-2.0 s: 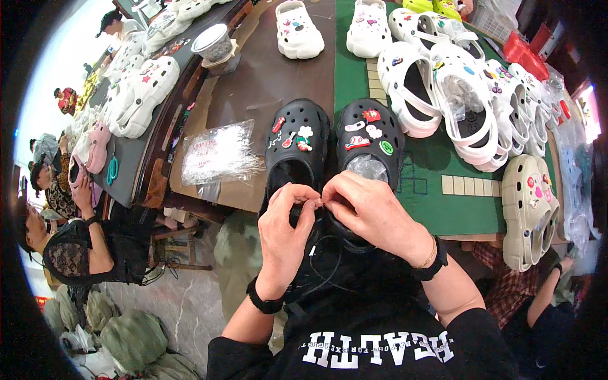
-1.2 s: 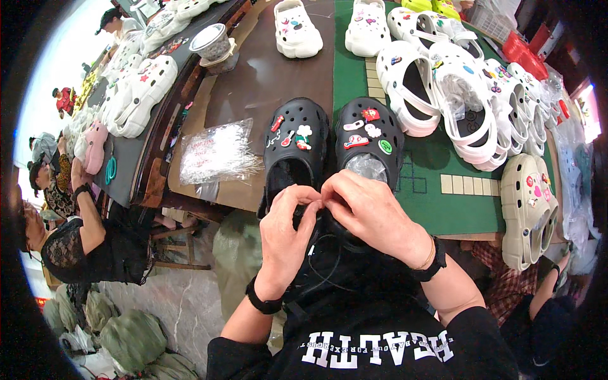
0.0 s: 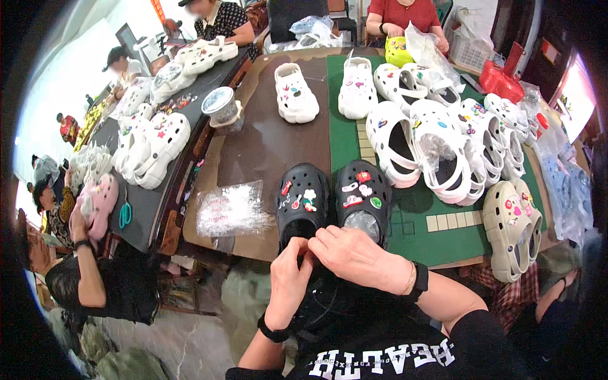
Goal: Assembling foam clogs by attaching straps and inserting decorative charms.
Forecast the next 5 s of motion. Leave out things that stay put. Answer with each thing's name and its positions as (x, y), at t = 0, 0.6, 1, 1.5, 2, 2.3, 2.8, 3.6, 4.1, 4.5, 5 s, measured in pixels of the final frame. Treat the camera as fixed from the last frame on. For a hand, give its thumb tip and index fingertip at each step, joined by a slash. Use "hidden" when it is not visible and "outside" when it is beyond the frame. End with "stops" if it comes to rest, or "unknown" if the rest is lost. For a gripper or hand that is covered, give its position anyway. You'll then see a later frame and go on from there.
thin plastic loop tie: (309, 244) (312, 245) (316, 245) hidden hidden hidden (323, 246) (352, 263) (354, 265) (360, 265) (340, 260)
left hand: (309, 252)/(306, 246) (310, 249)/(308, 242) (310, 246)/(306, 239) (188, 243)/(193, 236) (260, 246)/(260, 244) (270, 244)/(268, 241) (322, 252)/(316, 241) (353, 264)/(350, 247) (346, 274)/(351, 271) (321, 268)/(312, 255) (331, 269)/(325, 267)
right hand: (324, 253)/(323, 249) (322, 254)/(325, 246) (327, 252)/(330, 246) (322, 255)/(318, 245) (311, 254)/(325, 243) (317, 254)/(333, 247) (334, 263)/(326, 243) (353, 276)/(352, 265) (382, 241)/(383, 237) (400, 218)/(400, 215) (351, 269)/(354, 257)

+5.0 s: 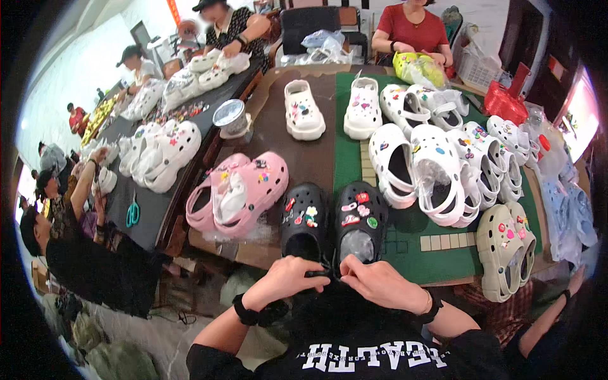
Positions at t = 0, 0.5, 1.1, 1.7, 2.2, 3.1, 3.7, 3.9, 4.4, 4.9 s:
black foam clog with charms: (305, 226) (303, 225) (301, 226) (303, 225) (300, 230) (297, 236) stops
thin plastic loop tie: (335, 274) (333, 244) (324, 244) (330, 245) (328, 251) (330, 255) (329, 253) (327, 253) (333, 266) (336, 269)
left hand: (326, 281)/(321, 279) (317, 268)/(327, 276) (312, 259)/(323, 261) (318, 251)/(338, 262) (320, 258)/(333, 266) (320, 258)/(332, 269) (314, 258)/(316, 256) (307, 255)/(311, 252) (325, 252)/(324, 250) (332, 263)/(329, 260)
right hand: (345, 282)/(349, 272) (341, 239)/(341, 241) (331, 237)/(329, 240) (349, 242)/(340, 238) (344, 260)/(341, 249) (338, 264)/(334, 252) (356, 263)/(347, 255) (355, 259)/(350, 255) (338, 274)/(341, 267) (342, 274)/(341, 266)

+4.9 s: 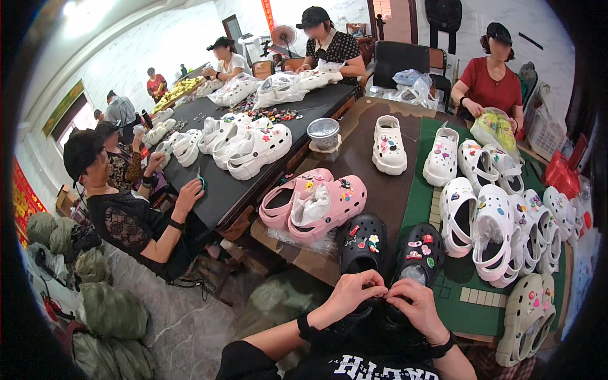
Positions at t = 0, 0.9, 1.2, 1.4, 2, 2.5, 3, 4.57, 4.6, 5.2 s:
black foam clog with charms: (362, 256) (362, 256) (362, 256) (362, 256) (362, 256) (362, 256) (362, 256) (368, 265) (371, 264) (401, 180)
black foam clog with charms and plastic stuffing: (416, 265) (416, 265) (416, 265) (416, 265) (416, 265) (416, 265) (416, 265) (428, 256) (430, 253) (459, 174)
left hand: (384, 289)/(381, 286) (375, 290)/(376, 292) (377, 296)/(378, 294) (375, 294)/(376, 292) (377, 295)/(376, 290) (380, 296)/(380, 289) (380, 298)/(380, 291) (313, 264)/(314, 264) (314, 264)/(314, 264) (324, 266)/(323, 266)
right hand: (389, 300)/(391, 294) (387, 297)/(390, 291) (387, 299)/(388, 293) (387, 298)/(389, 292) (388, 298)/(390, 292) (389, 296)/(391, 291) (388, 297)/(391, 293) (395, 292)/(389, 280) (400, 289)/(394, 277) (427, 186)/(424, 178)

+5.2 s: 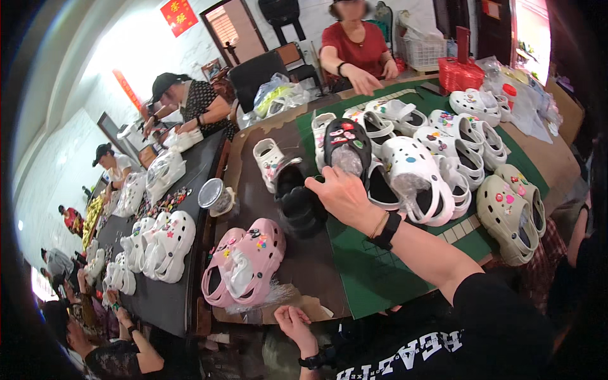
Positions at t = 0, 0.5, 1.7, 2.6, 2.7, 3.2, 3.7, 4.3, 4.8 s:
black foam clog with charms and plastic stuffing: (348, 155) (337, 182) stops
pink foam clog with sun charm: (220, 268) (220, 268) (215, 265) (326, 284) (331, 289) (331, 289) (331, 289) (331, 289) (332, 282)
pink foam clog with balloon charm: (257, 261) (257, 261) (253, 262) (379, 274) (381, 274) (379, 279) (379, 279) (380, 280) (375, 284)
crumpled clear plastic bag: (237, 273) (237, 273) (236, 274) (372, 319) (374, 319) (391, 308) (380, 305) (378, 299) (374, 309)
left hand: (290, 308)/(289, 308) (306, 304)/(302, 304) (229, 269)/(219, 270) (346, 315)/(334, 302) (344, 328)/(336, 311) (382, 323)/(383, 300) (395, 340)/(406, 323) (375, 324)/(381, 312) (352, 325)/(342, 309)
right hand: (322, 189)/(314, 184) (313, 277)/(307, 269) (362, 274)/(363, 274) (411, 266)/(412, 266) (428, 251)/(424, 257) (373, 239)/(368, 237) (373, 239)/(369, 235) (376, 236)/(372, 232) (397, 300)/(389, 292)

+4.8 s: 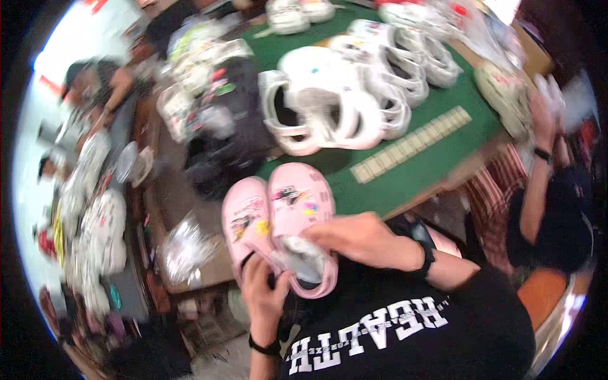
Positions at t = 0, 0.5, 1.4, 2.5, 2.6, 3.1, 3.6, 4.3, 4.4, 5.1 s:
pink foam clog with sun charm: (247, 231) (289, 212) (269, 214) (259, 221) (258, 220) (258, 225) stops
pink foam clog with balloon charm: (302, 223) (323, 218) (310, 222) stops
crumpled clear plastic bag: (302, 256) (320, 252) (304, 255) stops
left hand: (287, 275)/(271, 258) (311, 272)/(308, 270) (293, 268)/(293, 267) (302, 274)/(296, 273) (302, 274)/(295, 274) (303, 277)/(297, 276) (301, 277)/(296, 275) (308, 281)/(302, 279) (315, 280)/(308, 277) (310, 275)/(306, 274)
right hand: (323, 246)/(311, 236) (354, 272)/(343, 254) (437, 308)/(422, 304) (448, 289)/(436, 286) (447, 286)/(437, 283) (446, 284)/(435, 283) (442, 286)/(435, 283) (459, 310)/(452, 314) (459, 319)/(452, 322) (458, 327)/(450, 331)

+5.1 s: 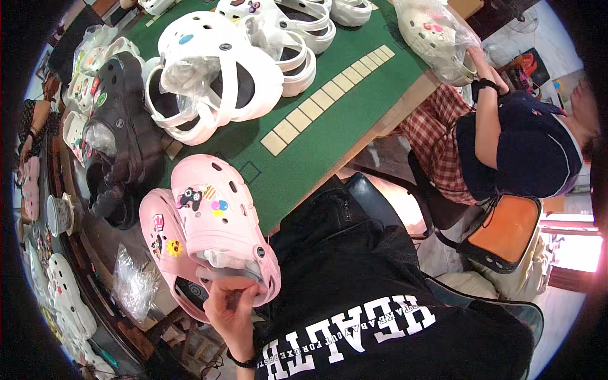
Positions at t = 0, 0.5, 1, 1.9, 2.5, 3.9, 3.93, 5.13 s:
pink foam clog with sun charm: (169, 252) (168, 252) (169, 253) (170, 254) (171, 255) (177, 263) stops
thin plastic loop tie: hidden hidden hidden hidden hidden (266, 302) (266, 303) (243, 294)
left hand: (250, 284)/(244, 285) (249, 283)/(244, 283) (254, 284)/(247, 284) (254, 285)/(247, 285) (256, 284)/(249, 285) (265, 298)/(255, 299) (265, 298)/(255, 298) (235, 293)/(217, 289)
right hand: (435, 269)/(428, 274) (436, 268)/(429, 273) (437, 266)/(430, 271) (438, 262)/(432, 267) (442, 260)/(436, 264) (276, 299)/(269, 294) (273, 302)/(268, 298) (258, 292)/(255, 283)

